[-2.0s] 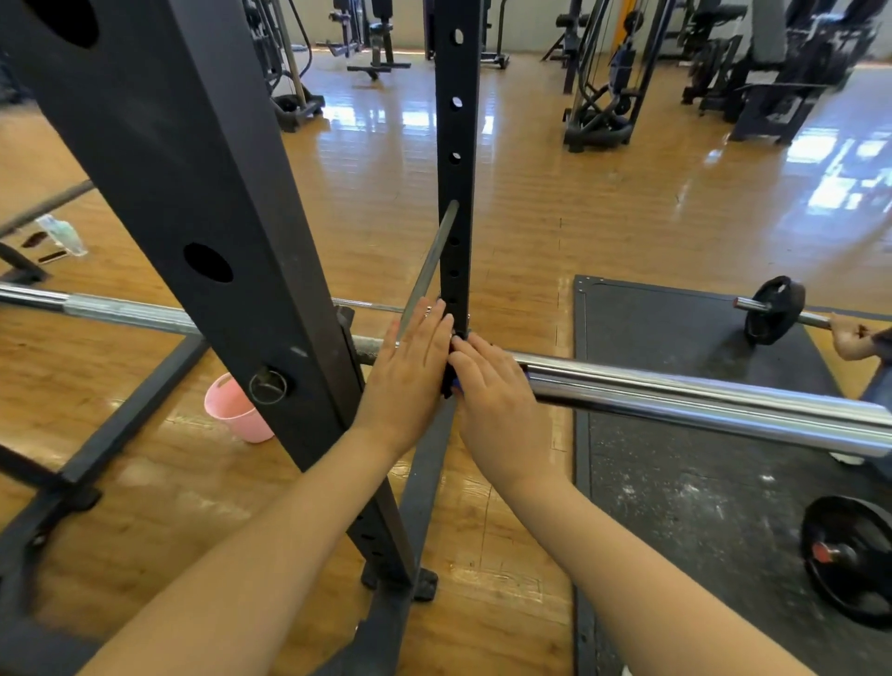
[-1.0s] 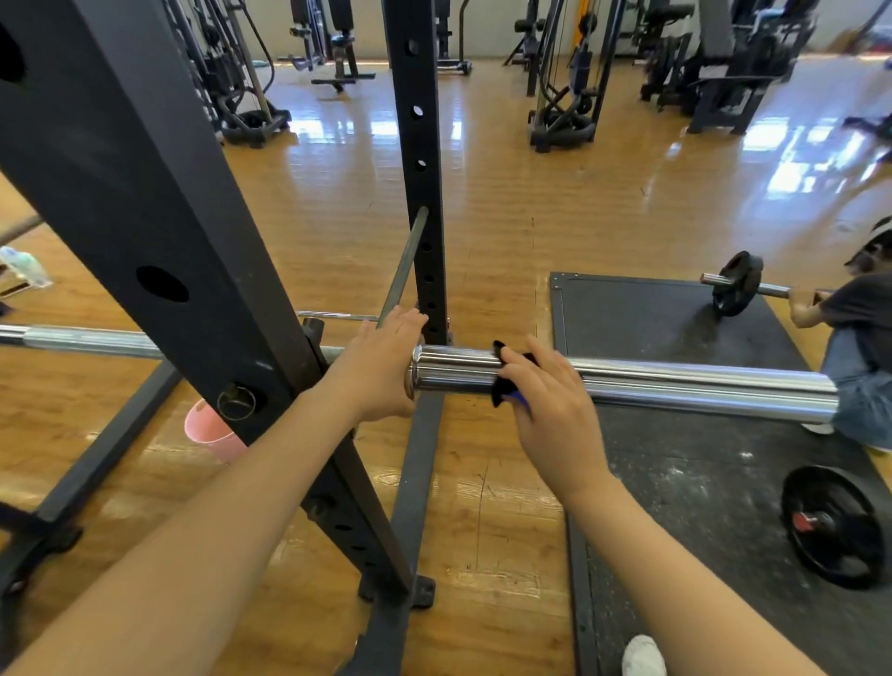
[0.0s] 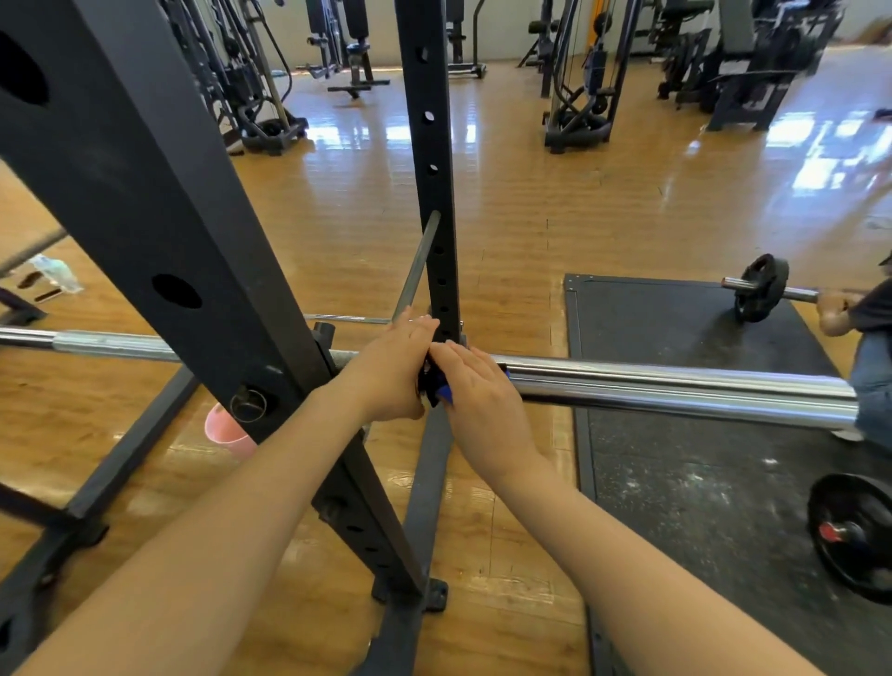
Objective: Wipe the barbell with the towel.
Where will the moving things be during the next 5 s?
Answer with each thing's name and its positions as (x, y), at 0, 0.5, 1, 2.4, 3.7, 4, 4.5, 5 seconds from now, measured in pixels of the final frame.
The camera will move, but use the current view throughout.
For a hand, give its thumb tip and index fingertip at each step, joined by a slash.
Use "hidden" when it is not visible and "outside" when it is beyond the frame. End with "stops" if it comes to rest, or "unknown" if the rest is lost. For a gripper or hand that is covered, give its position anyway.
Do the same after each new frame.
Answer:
blue towel with black trim: (439, 383) (557, 389) (525, 375) (729, 404) (569, 378) (433, 374) (434, 358) (443, 352)
left hand: (424, 402)/(439, 312) (428, 394)/(417, 309) (403, 420)/(411, 339) (425, 384)/(435, 300) (412, 410)/(420, 326) (434, 396)/(404, 303) (409, 411)/(362, 337) (399, 403)/(352, 340)
right hand: (449, 399)/(438, 349) (542, 398)/(543, 350) (527, 383)/(525, 352) (736, 411)/(728, 380) (576, 384)/(570, 366) (449, 395)/(438, 362) (431, 355)/(411, 334) (413, 296)/(408, 298)

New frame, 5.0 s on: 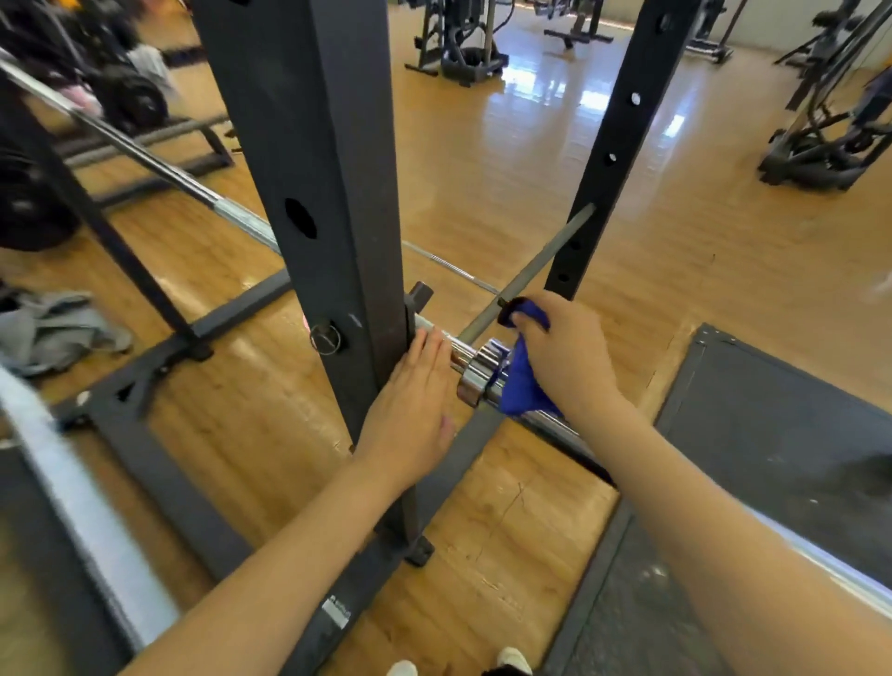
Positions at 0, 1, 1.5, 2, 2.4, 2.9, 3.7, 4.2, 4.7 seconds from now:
blue towel with black trim: (521, 374) (518, 414) (515, 410) (669, 508) (829, 607) (642, 478) (538, 427) (492, 405) (494, 412)
left hand: (456, 399)/(440, 320) (463, 395)/(463, 314) (488, 421)/(516, 332) (553, 470)/(594, 376) (589, 456)/(629, 378) (518, 449)/(549, 335) (451, 395)/(458, 317) (439, 419)/(451, 347) (434, 443)/(434, 362)
right hand: (519, 305)/(513, 303) (531, 452)/(529, 390) (514, 439)/(525, 386) (685, 527)/(691, 479) (856, 627)/(841, 568) (635, 492)/(663, 456) (535, 406)/(545, 363) (472, 393)/(458, 353) (473, 393)/(435, 368)

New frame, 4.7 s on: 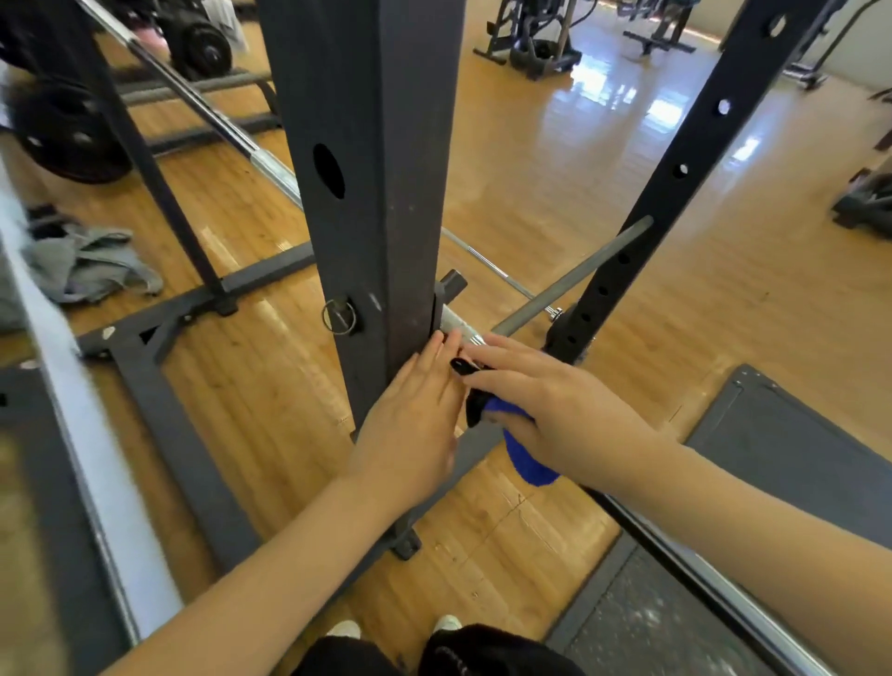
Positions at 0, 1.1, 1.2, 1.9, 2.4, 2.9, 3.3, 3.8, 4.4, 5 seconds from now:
blue towel with black trim: (516, 432) (543, 391) (550, 399) (471, 411) (469, 381) (467, 412) (533, 421) (529, 445) (591, 435) (486, 395)
left hand: (441, 451)/(455, 362) (422, 428)/(430, 346) (425, 429)/(434, 346) (417, 453)/(439, 362) (408, 450)/(436, 364) (397, 456)/(429, 376) (428, 442)/(461, 373) (457, 418)/(483, 332) (504, 419)/(572, 310) (466, 406)/(477, 317)
right hand: (495, 406)/(457, 370) (508, 361)/(486, 348) (531, 359)/(504, 347) (493, 435)/(463, 412) (477, 402)/(472, 357) (490, 419)/(470, 408) (534, 398)/(514, 358) (530, 412)/(507, 363) (601, 380)/(593, 347) (492, 431)/(486, 372)

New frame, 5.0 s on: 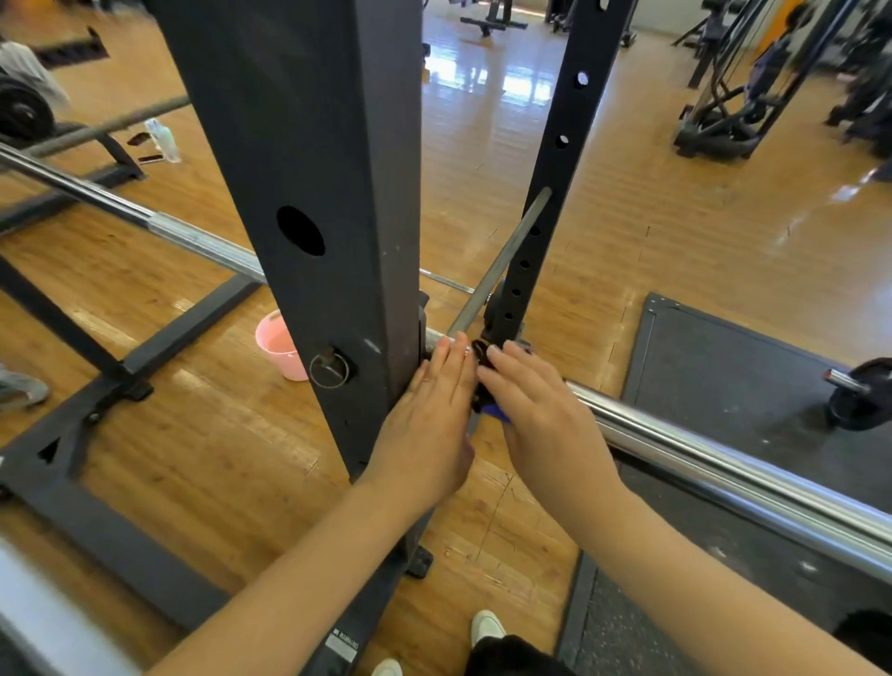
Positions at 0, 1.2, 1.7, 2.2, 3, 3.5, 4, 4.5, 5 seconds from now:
blue towel with black trim: (488, 397) (494, 418) (492, 399) (491, 417) (563, 422) (492, 406) (564, 427) (682, 490) (840, 571)
left hand: (471, 413)/(461, 328) (471, 400)/(480, 306) (457, 403)/(469, 324) (466, 405)/(469, 323) (501, 418)/(528, 336) (455, 421)/(446, 337) (450, 426)/(453, 340) (568, 497)/(603, 413) (626, 503)/(672, 419)
right hand: (503, 428)/(483, 376) (504, 422)/(479, 381) (509, 397)/(483, 365) (519, 427)/(480, 403) (563, 408)/(537, 354) (493, 406)/(476, 365) (572, 395)/(581, 355) (703, 472)/(708, 441) (874, 563)/(883, 521)

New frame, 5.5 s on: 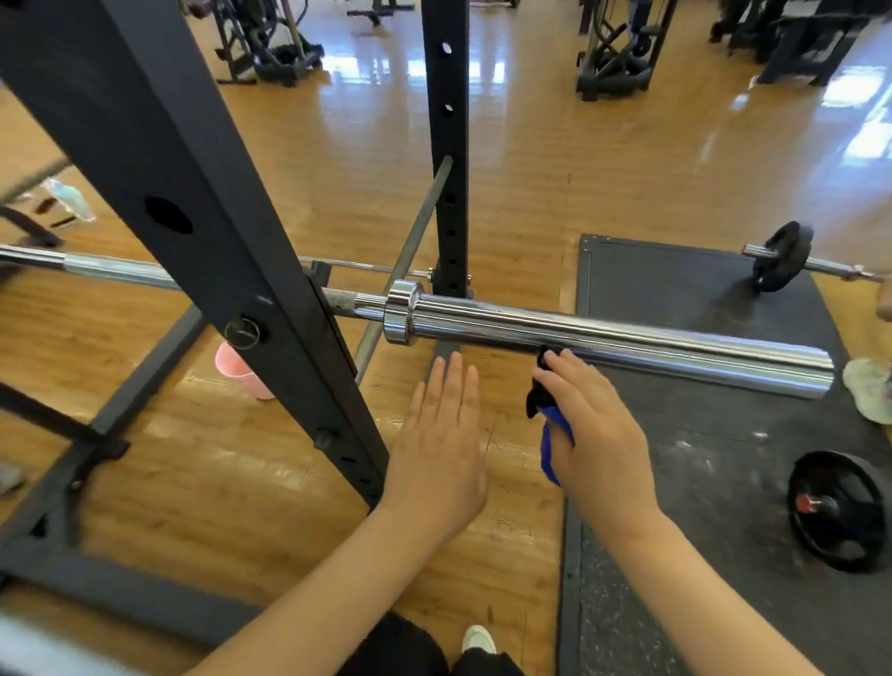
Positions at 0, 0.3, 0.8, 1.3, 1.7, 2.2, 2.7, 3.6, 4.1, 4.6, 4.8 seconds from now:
blue towel with black trim: (549, 421) (439, 416) (189, 434) (107, 345) (102, 302) (11, 286) outside outside (29, 274) (41, 280) (44, 279)
left hand: (482, 432)/(463, 350) (404, 440)/(366, 383) (231, 479)/(181, 395) (75, 344)/(41, 280) (52, 309)/(25, 247) outside outside outside outside outside outside
right hand: (553, 417)/(540, 372) (446, 408)/(424, 371) (189, 435)/(177, 409) (119, 356)/(95, 313) (109, 310)/(86, 271) (20, 289)/(6, 250) outside outside (35, 275)/(37, 244) (49, 284)/(47, 249) (53, 280)/(50, 247)

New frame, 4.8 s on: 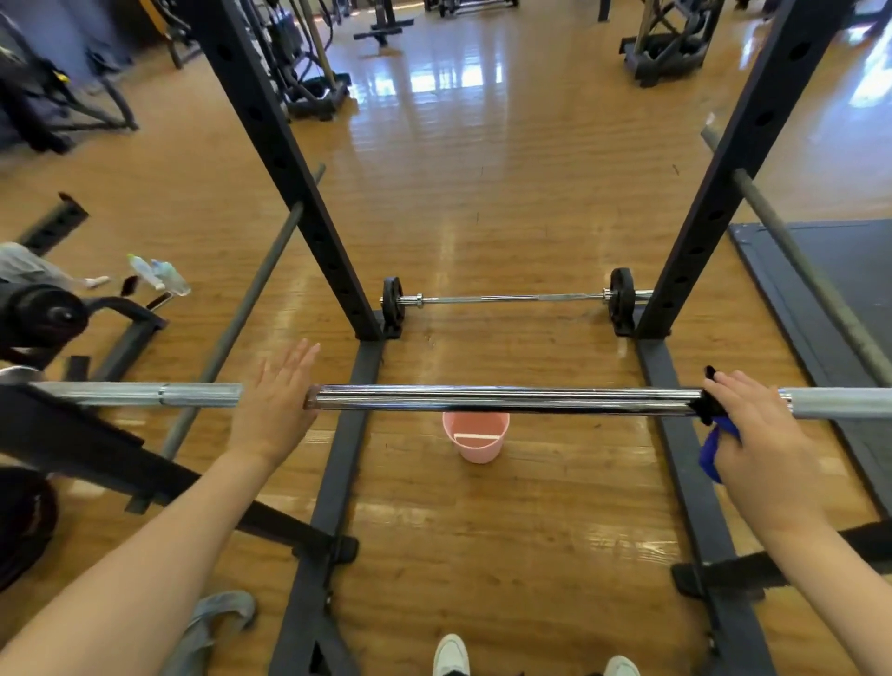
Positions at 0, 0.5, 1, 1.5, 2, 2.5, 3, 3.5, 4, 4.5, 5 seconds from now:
blue towel with black trim: (715, 429) (711, 424) (665, 425) (741, 418) (730, 421) (730, 422) (730, 423) (744, 417) (730, 442) (742, 418) (711, 421)
left hand: (305, 414)/(306, 354) (296, 390)/(328, 362) (304, 405)/(324, 379) (326, 384)/(350, 360) (335, 414)/(356, 391) (347, 402)/(364, 354) (327, 391)/(356, 358) (305, 407)/(325, 355) (309, 395)/(329, 350) (317, 395)/(330, 341) (320, 386)/(348, 347)
right hand: (720, 428)/(710, 385) (724, 415)/(720, 383) (683, 422)/(663, 384) (753, 413)/(748, 384) (746, 427)/(739, 386) (738, 430)/(734, 387) (739, 418)/(734, 385) (756, 405)/(745, 376) (742, 448)/(730, 398) (752, 425)/(744, 382) (729, 424)/(714, 384)

